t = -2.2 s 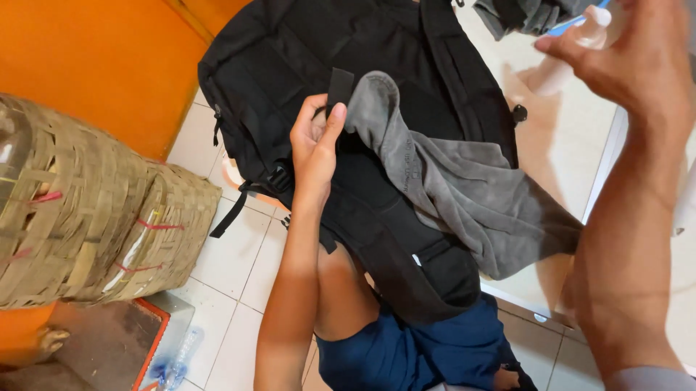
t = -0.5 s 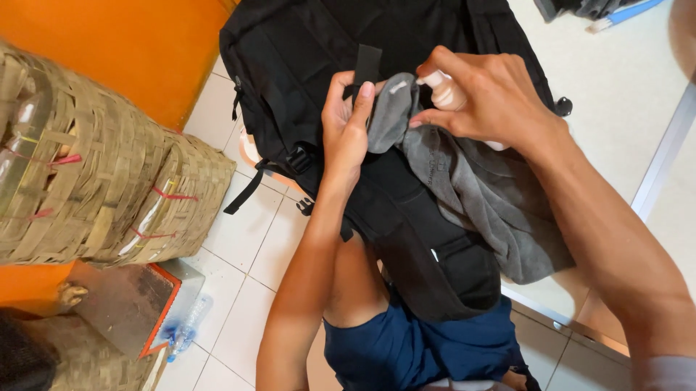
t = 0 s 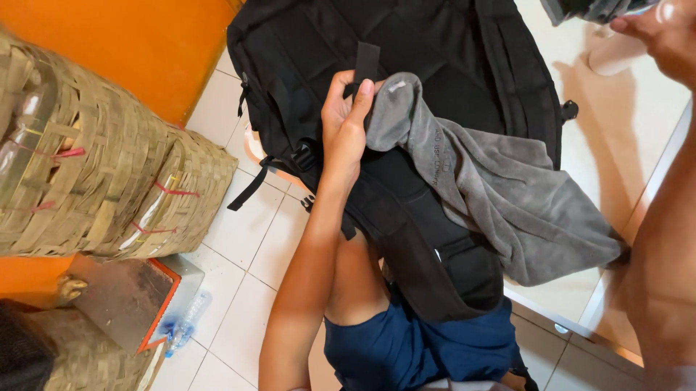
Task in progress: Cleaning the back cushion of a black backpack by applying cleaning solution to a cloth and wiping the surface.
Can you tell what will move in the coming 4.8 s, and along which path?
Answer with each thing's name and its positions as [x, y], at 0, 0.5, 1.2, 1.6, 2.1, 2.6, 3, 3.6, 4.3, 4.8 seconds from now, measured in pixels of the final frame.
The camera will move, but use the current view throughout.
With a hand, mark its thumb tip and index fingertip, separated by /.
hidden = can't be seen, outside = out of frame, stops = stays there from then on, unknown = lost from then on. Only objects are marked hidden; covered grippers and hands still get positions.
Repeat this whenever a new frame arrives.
gray cleaning cloth: [489, 185] [490, 186] [481, 191] [486, 196] [487, 197] [485, 194] [488, 196] [484, 190] [477, 174] [484, 197]
left hand: [369, 83]/[370, 81] [372, 80]/[372, 81] [399, 91]/[407, 98] [393, 95]/[408, 90] [392, 96]/[401, 89] [407, 100]/[419, 100] [415, 106]/[421, 119] [409, 97]/[405, 114] [400, 96]/[395, 118] [411, 107]/[417, 139]

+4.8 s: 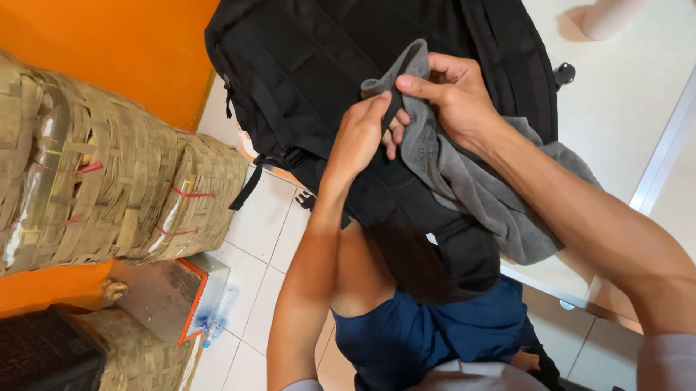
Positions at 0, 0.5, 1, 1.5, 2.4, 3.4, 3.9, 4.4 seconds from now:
gray cleaning cloth: [473, 179] [472, 173] [476, 182] [479, 185] [510, 128] [498, 168] [494, 157] [495, 158]
pale pink pump bottle: [613, 13] [613, 13] [613, 13] [613, 13] hidden hidden outside [518, 36]
left hand: [390, 92]/[401, 125] [384, 95]/[392, 120] [357, 84]/[375, 78] [333, 77]/[358, 72] [351, 86]/[318, 60] [439, 77]/[446, 86] [408, 62]/[408, 41] [409, 58]/[414, 47]
right hand: [395, 83]/[401, 86] [432, 38]/[427, 76] [422, 66]/[427, 98] [388, 106]/[392, 121] outside unknown

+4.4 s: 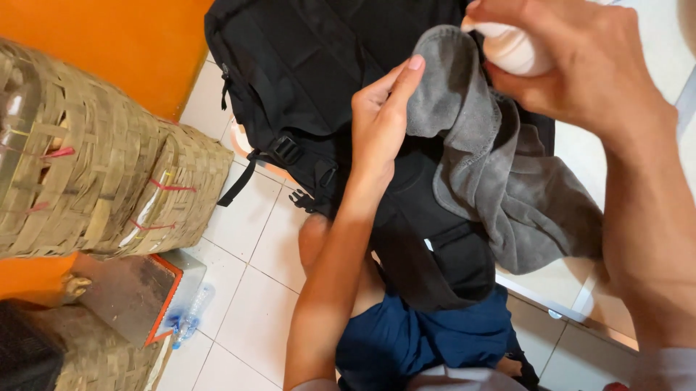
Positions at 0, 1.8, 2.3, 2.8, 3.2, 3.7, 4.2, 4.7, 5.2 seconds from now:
black backpack: [381, 96] [381, 96] [381, 96] [381, 96] [381, 96] [385, 91] [397, 82] [400, 90] [400, 88]
gray cleaning cloth: [495, 168] [497, 171] [494, 170] [486, 166] [485, 154] [476, 144] [447, 136] [461, 136] [455, 137]
pale pink pump bottle: [522, 52] [521, 54] [560, 49] [604, 44] stops
left hand: [419, 64]/[422, 53] [416, 69]/[428, 62] [411, 67]/[419, 53] [400, 60]/[409, 44] [344, 54]/[341, 34] [274, 95]/[261, 81] [330, 88]/[299, 77] [344, 90]/[310, 80] [344, 90]/[311, 81]
right hand: [495, 52]/[478, 12] [498, 51]/[485, 25] unknown

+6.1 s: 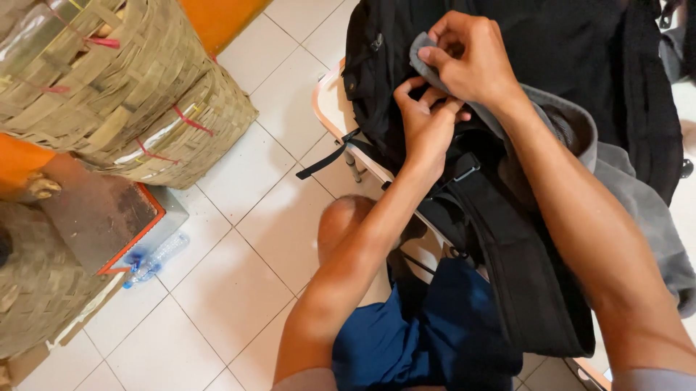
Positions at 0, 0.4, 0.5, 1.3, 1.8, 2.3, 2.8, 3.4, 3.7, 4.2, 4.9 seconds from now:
black backpack: [513, 106] [516, 105] [514, 103] [508, 106] [513, 108] [530, 116] [525, 108] [516, 110] [516, 108] [516, 108] [529, 111]
gray cleaning cloth: [593, 157] [601, 168] [595, 165] [592, 171] [586, 172] [589, 187] [581, 186] [578, 186] [576, 188] [602, 188] [586, 136]
left hand: [460, 92]/[428, 82] [464, 85]/[433, 81] [457, 96]/[431, 83] [454, 104]/[431, 86] [439, 110]/[423, 91] [384, 108]/[380, 93] [371, 8]/outside [382, 53]/[401, 19] [385, 55]/[400, 30] [376, 50]/[384, 33] [376, 91]/[383, 36]
right hand: [421, 50]/[432, 45] outside/[460, 24] [401, 37]/[416, 26] [421, 44]/[423, 14] [406, 40]/[434, 59] [406, 67]/[409, 45] [420, 25]/[431, 54] [404, 44]/[418, 60] [406, 42]/[440, 69] [429, 98]/[474, 100] [624, 36]/[619, 44]

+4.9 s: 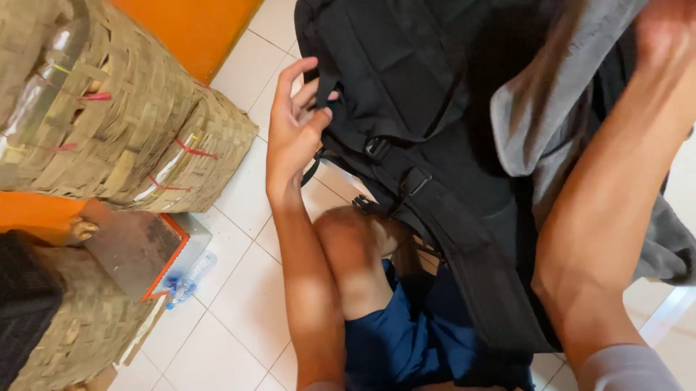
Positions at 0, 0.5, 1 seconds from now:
black backpack: [478, 109] [478, 117] [470, 121]
gray cleaning cloth: [555, 119] [531, 167] [534, 174]
left hand: [324, 114]/[316, 62] [316, 131]/[306, 69] [296, 127]/[297, 80]
right hand: [573, 7]/[571, 15] [323, 79]/[310, 69] [371, 45]/[348, 34]

